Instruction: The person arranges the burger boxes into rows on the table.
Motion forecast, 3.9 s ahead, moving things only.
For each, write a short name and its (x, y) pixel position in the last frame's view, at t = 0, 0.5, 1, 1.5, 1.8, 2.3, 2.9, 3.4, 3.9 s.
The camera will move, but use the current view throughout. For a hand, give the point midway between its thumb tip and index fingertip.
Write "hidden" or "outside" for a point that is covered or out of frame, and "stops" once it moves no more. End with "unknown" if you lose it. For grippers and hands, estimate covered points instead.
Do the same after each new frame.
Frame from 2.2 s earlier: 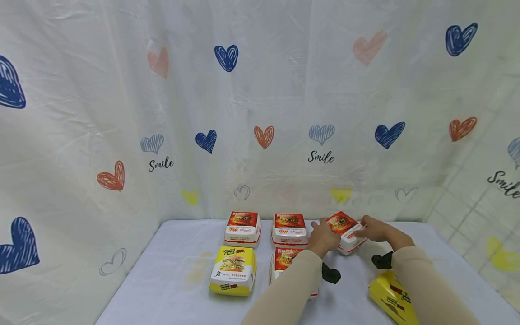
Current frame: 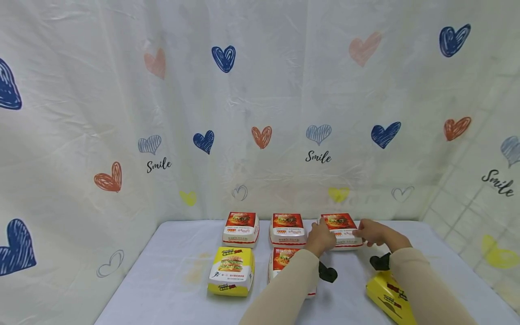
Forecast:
yellow burger box: (401, 296) (401, 296) (401, 296) (401, 296) (403, 294) (402, 293) (383, 283) (381, 282) (378, 278)
left hand: (336, 228) (336, 226) (362, 237) (387, 272) (394, 285) (391, 288) (375, 274) (369, 270) (366, 273)
right hand: (364, 234) (370, 235) (380, 240) (407, 254) (409, 265) (402, 267) (389, 259) (387, 257) (386, 254)

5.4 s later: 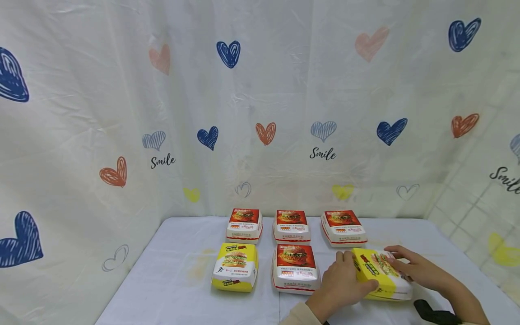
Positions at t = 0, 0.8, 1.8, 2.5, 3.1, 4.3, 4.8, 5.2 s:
yellow burger box: (382, 274) (377, 273) (376, 273) (376, 272) (375, 272) stops
left hand: (375, 271) (368, 267) (367, 265) (369, 266) (369, 264) (367, 263) (363, 262) (361, 262)

